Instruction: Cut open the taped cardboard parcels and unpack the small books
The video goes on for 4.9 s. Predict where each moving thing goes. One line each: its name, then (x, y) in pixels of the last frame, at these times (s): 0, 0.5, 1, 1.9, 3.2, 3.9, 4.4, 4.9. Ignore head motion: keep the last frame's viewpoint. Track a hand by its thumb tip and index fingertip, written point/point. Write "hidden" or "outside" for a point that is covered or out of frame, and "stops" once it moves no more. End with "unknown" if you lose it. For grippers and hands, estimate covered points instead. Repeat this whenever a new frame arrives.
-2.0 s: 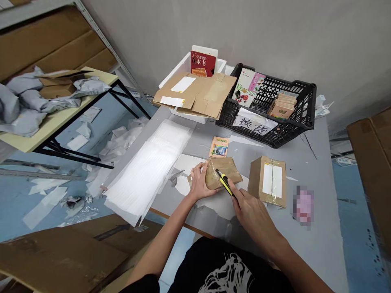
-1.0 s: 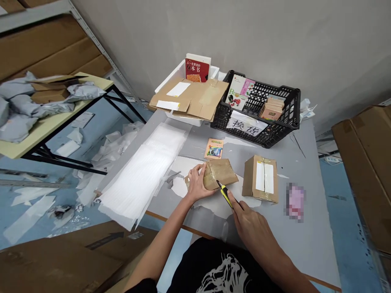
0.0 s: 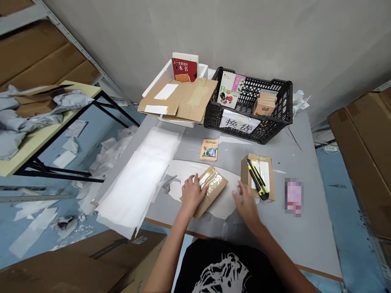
small taped cardboard box: (209, 190) (208, 192) (206, 193) (202, 192) (209, 206) (211, 182) (196, 177) (203, 174)
yellow and black utility knife: (257, 179) (257, 179) (257, 179) (257, 179) (257, 179) (250, 172) (225, 180) (229, 197)
white foam wrapping sheet: hidden hidden hidden hidden (208, 201) (210, 179) (195, 175) (202, 170)
left hand: (209, 185)/(199, 174) (206, 188)/(201, 180) (197, 186)/(205, 176) (188, 180)/(191, 185) (211, 190)/(217, 180) (199, 179)/(192, 180) (194, 184)/(187, 193) (207, 195)/(208, 181)
right hand: (236, 190)/(239, 179) (215, 188)/(225, 180) (215, 189)/(224, 180) (206, 184)/(223, 172) (233, 181)/(233, 171) (249, 181)/(252, 173) (225, 189)/(228, 179) (231, 205)/(231, 194)

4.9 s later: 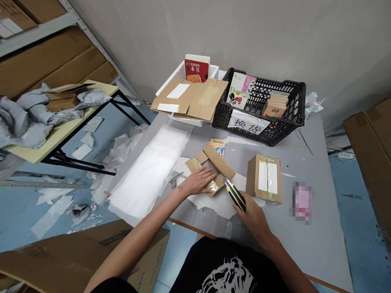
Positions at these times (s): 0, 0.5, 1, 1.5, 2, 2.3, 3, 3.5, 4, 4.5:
small taped cardboard box: (210, 171) (208, 168) (209, 166) (208, 168) (208, 163) (211, 165) (207, 169) (209, 167) (204, 166) (203, 155)
yellow and black utility knife: (235, 195) (233, 192) (235, 190) (235, 197) (234, 218) (271, 179) (267, 180) stops
white foam wrapping sheet: (209, 167) (210, 165) (211, 163) (210, 166) (208, 164) (211, 169) (205, 169) (204, 164) (193, 154) (183, 157)
left hand: (212, 191)/(214, 178) (217, 184)/(213, 180) (218, 182)/(213, 179) (216, 185)/(211, 182) (216, 181)/(210, 178) (214, 185)/(212, 184) (207, 187)/(206, 186) (197, 160)/(194, 153) (182, 156)/(185, 159) (183, 156)/(190, 155)
right hand: (236, 203)/(236, 192) (237, 200)/(234, 187) (238, 198)/(234, 185) (239, 204)/(234, 190) (244, 225)/(237, 210) (271, 188)/(275, 179) (223, 179)/(232, 170) (215, 172)/(231, 163) (231, 167)/(229, 162) (229, 173)/(218, 165)

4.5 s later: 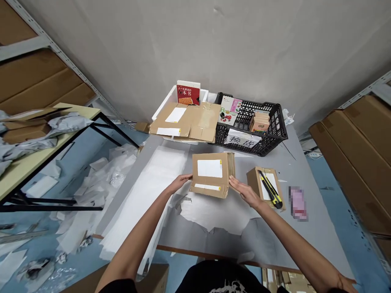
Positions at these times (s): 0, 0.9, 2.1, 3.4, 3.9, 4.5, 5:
small taped cardboard box: (211, 174) (219, 169) (228, 215) (238, 209) (234, 206) (236, 208) (237, 207)
yellow and black utility knife: (271, 190) (271, 190) (271, 190) (265, 184) (231, 202) (231, 205) (234, 209)
white foam wrapping sheet: (203, 187) (184, 205) stops
left hand: (191, 179)/(196, 176) (193, 177)/(197, 171) (206, 224)/(203, 215) (225, 211)/(215, 202) stops
right hand: (239, 188)/(227, 183) (239, 190)/(243, 175) (245, 238)/(250, 223) (265, 192)/(268, 185) (241, 210)/(235, 201) (245, 212)/(232, 202) (251, 217)/(238, 207)

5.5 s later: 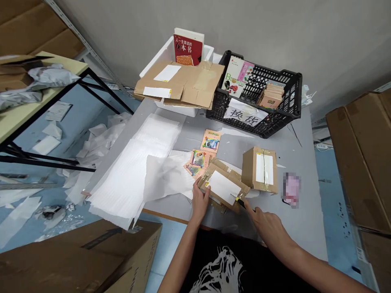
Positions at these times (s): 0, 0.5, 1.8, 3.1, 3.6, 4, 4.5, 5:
small taped cardboard box: (224, 186) (224, 185) (224, 186) (207, 183) stops
yellow and black utility knife: (241, 203) (227, 192) (252, 204) (238, 177) (232, 175) (234, 177) (239, 184) (243, 193)
left hand: (208, 186)/(201, 179) (209, 186)/(201, 179) (209, 185)/(201, 179) (209, 192)/(204, 167) (210, 192)/(205, 168) (209, 192)/(205, 168) (211, 195)/(208, 171) (213, 196)/(211, 174)
right hand: (262, 221)/(246, 202) (241, 201)/(232, 189) (280, 221)/(256, 203) (243, 185)/(236, 169) (237, 181)/(229, 170) (239, 183)/(230, 172) (245, 190)/(235, 177) (250, 201)/(240, 187)

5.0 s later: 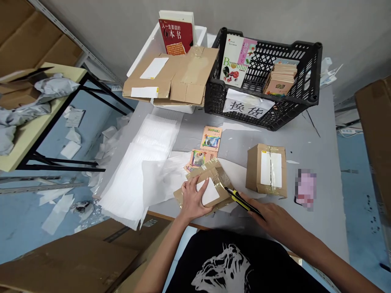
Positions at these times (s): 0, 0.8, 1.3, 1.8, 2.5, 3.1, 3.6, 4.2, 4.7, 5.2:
small taped cardboard box: (206, 187) (181, 184) (186, 178) (196, 180) stops
yellow and black utility knife: (243, 203) (211, 184) (224, 185) (231, 190) (221, 189) (221, 186) (221, 189) (222, 196) (222, 201) (263, 177)
left hand: (212, 202)/(209, 178) (181, 178)/(157, 170) (183, 181)/(200, 175) (186, 189)/(193, 161) (185, 194)/(187, 168) (185, 194)/(188, 168) (185, 195)/(189, 169) (185, 195)/(190, 171) (186, 195)/(190, 170) (188, 192)/(189, 168)
right hand: (251, 211)/(240, 194) (209, 192)/(213, 176) (220, 191)/(227, 177) (227, 201)/(233, 183) (222, 197)/(221, 180) (222, 194)/(220, 177) (224, 196)/(221, 180) (225, 203)/(221, 186) (226, 211)/(222, 193) (262, 197)/(263, 176)

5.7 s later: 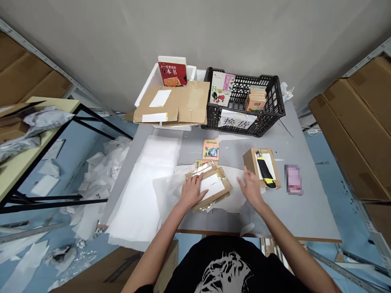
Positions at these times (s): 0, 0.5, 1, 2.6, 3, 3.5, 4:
small taped cardboard box: (210, 187) (207, 188) (206, 187) (207, 190) (203, 188) (208, 186) (211, 207)
left hand: (207, 190)/(203, 174) (208, 187)/(208, 174) (208, 186)/(205, 174) (189, 190)/(194, 187) (192, 182)/(186, 188) (192, 177)/(189, 182) (188, 189)/(185, 196)
right hand: (239, 177)/(244, 167) (219, 185)/(223, 178) (218, 186)/(223, 178) (219, 186)/(221, 178) (211, 201)/(202, 187) (212, 200)/(211, 202) (217, 231)/(214, 212)

